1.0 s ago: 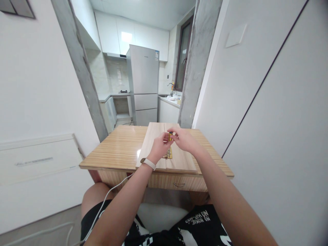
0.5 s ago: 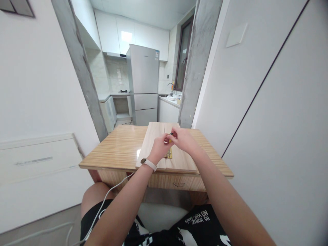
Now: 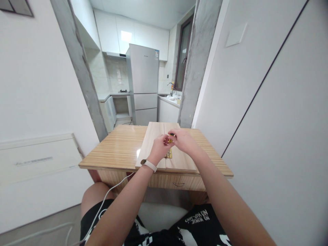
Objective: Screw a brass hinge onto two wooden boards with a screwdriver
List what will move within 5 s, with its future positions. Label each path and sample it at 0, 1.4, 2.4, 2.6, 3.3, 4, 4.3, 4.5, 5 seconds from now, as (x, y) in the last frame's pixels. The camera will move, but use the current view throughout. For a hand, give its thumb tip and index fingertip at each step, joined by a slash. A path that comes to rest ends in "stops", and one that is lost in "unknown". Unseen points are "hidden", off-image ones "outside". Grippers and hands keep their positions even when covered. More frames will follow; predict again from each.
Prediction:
left hand: (173, 143)/(172, 141) (170, 142)/(174, 131) (172, 138)/(174, 133) (174, 139)/(175, 134) (174, 138)/(174, 134) (172, 137)/(176, 133) stops
right hand: (171, 136)/(168, 136) (178, 144)/(178, 145) (178, 147)/(179, 147) stops

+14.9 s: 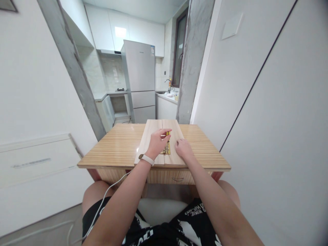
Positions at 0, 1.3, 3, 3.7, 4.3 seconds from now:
left hand: (169, 136)/(172, 131) (170, 135)/(172, 131) (166, 126)/(169, 134) (171, 127)/(167, 135) (162, 131)/(167, 136)

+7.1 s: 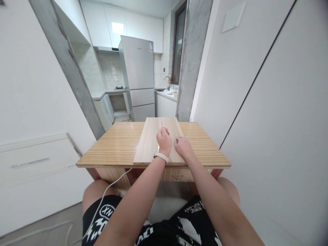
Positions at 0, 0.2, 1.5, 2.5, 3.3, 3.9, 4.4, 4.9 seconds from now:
yellow and black screwdriver: hidden hidden hidden hidden hidden hidden (179, 151) (198, 148)
right hand: (176, 140)/(176, 142) (176, 141)/(176, 142) (176, 141)/(177, 142) (176, 141)/(176, 142) (176, 141)/(177, 142) (176, 141)/(177, 143) (175, 144)/(170, 147) (194, 147)/(195, 150)

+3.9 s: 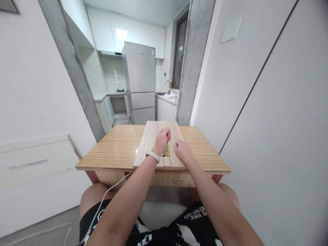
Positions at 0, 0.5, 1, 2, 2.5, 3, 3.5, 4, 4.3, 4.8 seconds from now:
yellow and black screwdriver: hidden (179, 156) (198, 153) hidden hidden hidden hidden hidden (205, 157) (205, 157)
two wooden boards joined by a brass hinge: (163, 143) (163, 143) (163, 143) (163, 143) (162, 142) (162, 141) (164, 127) (164, 122) (165, 115) (166, 115)
left hand: (170, 130)/(167, 136) (182, 155)/(183, 159) (159, 150)/(160, 146) (144, 147)/(141, 146) (147, 142)/(145, 146) (149, 144)/(147, 144) (146, 135)/(144, 132) (146, 132)/(142, 126) stops
right hand: (176, 145)/(176, 146) (175, 148)/(170, 151) (194, 151)/(195, 154) (185, 147)/(188, 151) (179, 144)/(181, 147) (176, 144)/(179, 145) (182, 138)/(184, 135) (183, 134)/(188, 129) stops

